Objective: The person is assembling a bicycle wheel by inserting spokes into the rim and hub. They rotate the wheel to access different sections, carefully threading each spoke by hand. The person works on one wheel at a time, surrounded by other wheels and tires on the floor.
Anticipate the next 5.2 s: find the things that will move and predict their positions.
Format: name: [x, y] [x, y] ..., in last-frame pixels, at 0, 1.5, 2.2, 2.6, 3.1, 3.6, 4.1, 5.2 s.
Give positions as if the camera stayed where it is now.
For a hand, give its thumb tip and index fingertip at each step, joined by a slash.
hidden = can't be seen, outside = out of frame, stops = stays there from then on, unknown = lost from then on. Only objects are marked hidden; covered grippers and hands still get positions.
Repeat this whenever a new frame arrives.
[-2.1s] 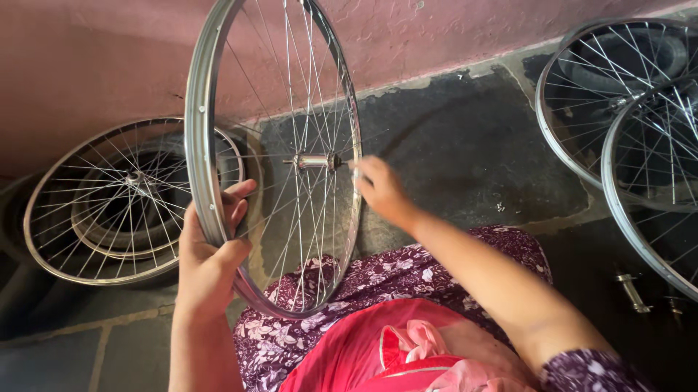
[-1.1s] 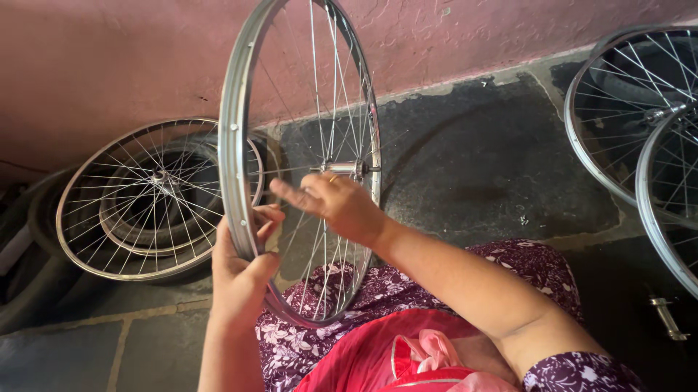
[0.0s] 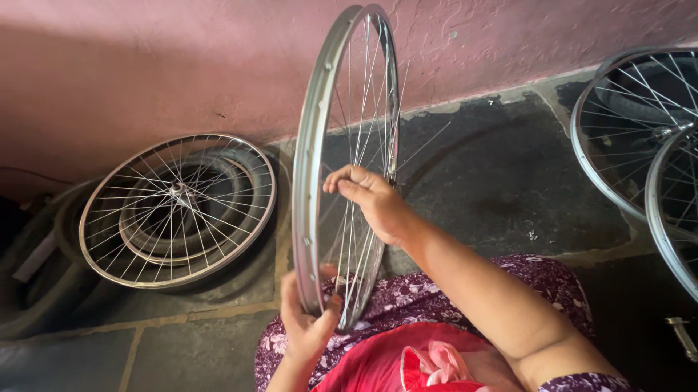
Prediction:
silver spoked bicycle wheel: [349, 172] [338, 167] [358, 165] [386, 170] [390, 173] [391, 177] [387, 179] [382, 179]
small metal spoke nipple: hidden hidden hidden hidden [418, 329] [439, 338] [507, 260] hidden
left hand: [334, 295]/[317, 262] [258, 237]/[263, 197] [336, 239]/[336, 204] [437, 239]/[427, 207] [424, 216]/[438, 213] [436, 226]/[444, 229] [437, 224]/[442, 228] [436, 220]/[446, 215]
right hand: [339, 186]/[331, 189] [547, 246]/[546, 236] [565, 236]/[564, 228] [436, 333]/[437, 324] [426, 334]/[421, 328] [445, 344]/[442, 335] [510, 271]/[510, 263] [451, 234]/[446, 222]

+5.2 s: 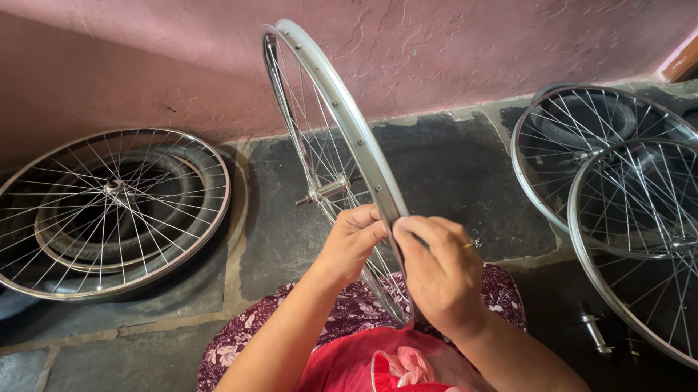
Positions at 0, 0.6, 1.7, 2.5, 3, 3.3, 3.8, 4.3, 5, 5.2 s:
silver spoked bicycle wheel: [338, 183] [335, 185] [334, 185] [293, 173] [295, 175] [302, 176] [307, 177] [308, 177] [314, 175] [313, 172]
left hand: [389, 225]/[399, 221] [385, 230]/[399, 227] [380, 236]/[391, 236] [237, 259]/[229, 218] [232, 269]/[229, 231] [244, 273]/[242, 233] [253, 276]/[253, 238] [256, 276]/[256, 239] [271, 286]/[275, 248] [272, 290]/[276, 248]
right hand: [403, 238]/[398, 226] [407, 260]/[396, 234] [395, 307]/[424, 276] [367, 191]/[369, 181] [343, 141]/[342, 135] [352, 137]/[356, 125] [345, 155]/[352, 148] [335, 172]/[337, 160] [315, 181]/[319, 178] [316, 175]/[320, 173]

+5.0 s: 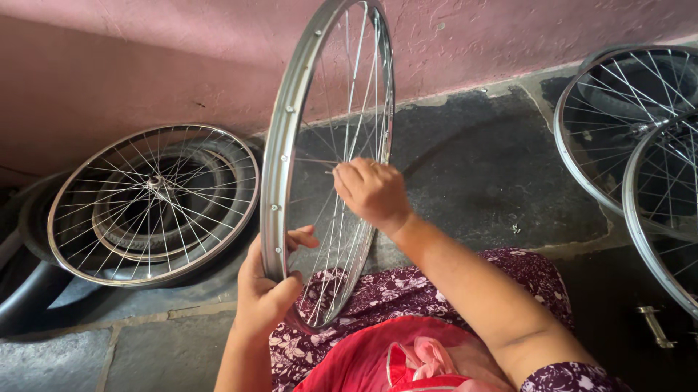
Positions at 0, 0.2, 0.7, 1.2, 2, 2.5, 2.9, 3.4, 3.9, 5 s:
silver spoked bicycle wheel: [333, 166] [332, 162] [338, 166] [337, 179] [336, 169] [349, 171] [358, 162] [381, 162] [375, 168] [373, 175]
left hand: [294, 278]/[297, 241] [296, 281]/[298, 240] [328, 302]/[300, 258] [310, 283]/[320, 242] [290, 295]/[297, 257] [302, 280]/[308, 247] [346, 236]/[350, 203] [443, 240]/[432, 203] [420, 212]/[426, 209] [417, 217]/[425, 214]
right hand: [336, 172]/[339, 168] [337, 165]/[340, 163] [337, 182]/[332, 186] [355, 232]/[346, 213] [510, 236]/[514, 228] [519, 225]/[525, 224] [518, 240]/[513, 233] [421, 309]/[422, 303] [429, 311]/[429, 308] [479, 237]/[485, 225]

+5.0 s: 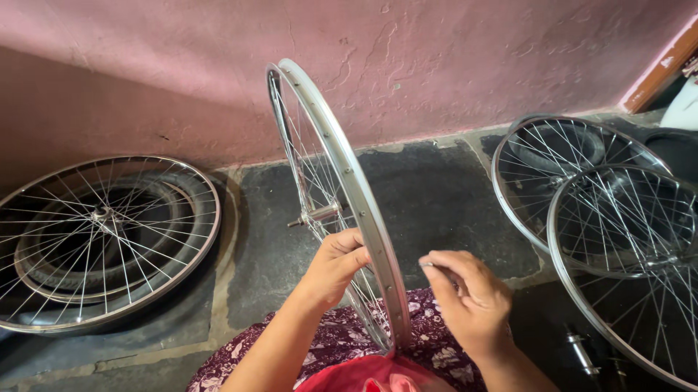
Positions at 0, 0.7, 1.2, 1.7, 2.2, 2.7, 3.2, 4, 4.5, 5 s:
silver spoked bicycle wheel: [334, 211] [330, 210] [322, 212] [320, 213] [318, 213] [317, 215] [282, 210] [289, 207] [297, 210] [297, 210]
left hand: [374, 251]/[382, 249] [372, 249]/[382, 243] [369, 249]/[380, 245] [365, 256]/[377, 255] [358, 264]/[368, 267] [356, 263]/[371, 266] [267, 289]/[248, 251] [238, 308]/[234, 276] [250, 311]/[252, 268] [257, 320]/[259, 276]
right hand: [429, 269]/[433, 258] [383, 261]/[377, 247] [380, 264]/[375, 248] [382, 283]/[373, 263] [381, 310]/[385, 280] [385, 314]/[398, 274] [327, 319]/[322, 289] [309, 162]/[316, 137] [305, 236]/[280, 225] [303, 225]/[280, 210]

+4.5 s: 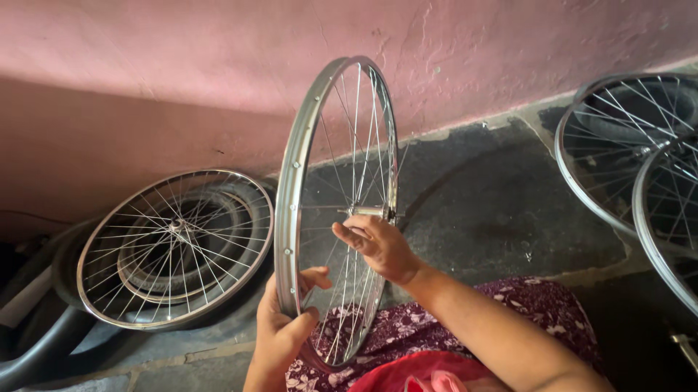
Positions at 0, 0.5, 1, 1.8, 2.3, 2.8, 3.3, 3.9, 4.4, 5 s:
silver spoked bicycle wheel: [347, 212] [347, 213] [349, 211] [346, 217] [349, 221] [363, 206] [366, 200] [375, 201] [388, 199] [395, 203]
left hand: [311, 313]/[309, 272] [318, 322]/[316, 279] [322, 331]/[318, 303] [322, 284]/[306, 241] [332, 363]/[318, 295] [315, 332]/[304, 269] [311, 314]/[310, 251] [331, 303]/[334, 255] [432, 271]/[419, 245] [437, 254]/[446, 250]
right hand: [357, 237]/[332, 229] [354, 227]/[330, 214] [342, 221]/[337, 218] [335, 248]/[331, 250] [379, 276]/[372, 251] [540, 258]/[535, 244] [529, 276]/[519, 260] [563, 244]/[562, 243] [447, 344]/[435, 325] [442, 351]/[445, 343]

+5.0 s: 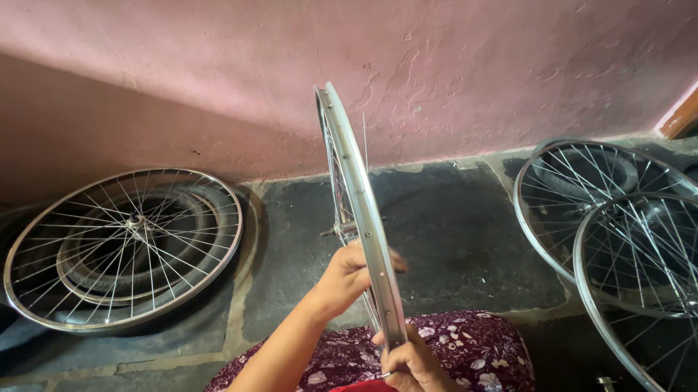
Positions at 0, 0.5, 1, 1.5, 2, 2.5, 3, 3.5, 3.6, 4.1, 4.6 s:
silver spoked bicycle wheel: [358, 224] [345, 232] [344, 234] [342, 233] [338, 233] [337, 234] [335, 236] [345, 227] [340, 228] [324, 228] [326, 225]
small metal spoke nipple: [386, 376] [399, 385] [440, 310] [406, 268] hidden hidden hidden hidden hidden hidden hidden
left hand: [390, 277]/[399, 275] [381, 286]/[388, 287] [389, 276]/[395, 277] [390, 271]/[398, 265] [390, 268]/[399, 263] [388, 272]/[397, 264] [383, 275]/[393, 271] [382, 278]/[396, 272] [380, 280]/[390, 280] [367, 285]/[377, 289] [356, 273]/[363, 261]
right hand: [387, 376]/[390, 368] [399, 388]/[400, 380] [443, 318]/[444, 311] [404, 280]/[401, 268] [402, 279]/[397, 270] [397, 288]/[390, 278] [405, 306]/[392, 288] [390, 251]/[385, 243] [377, 261]/[372, 256] [363, 264]/[359, 261] [360, 266]/[358, 259]

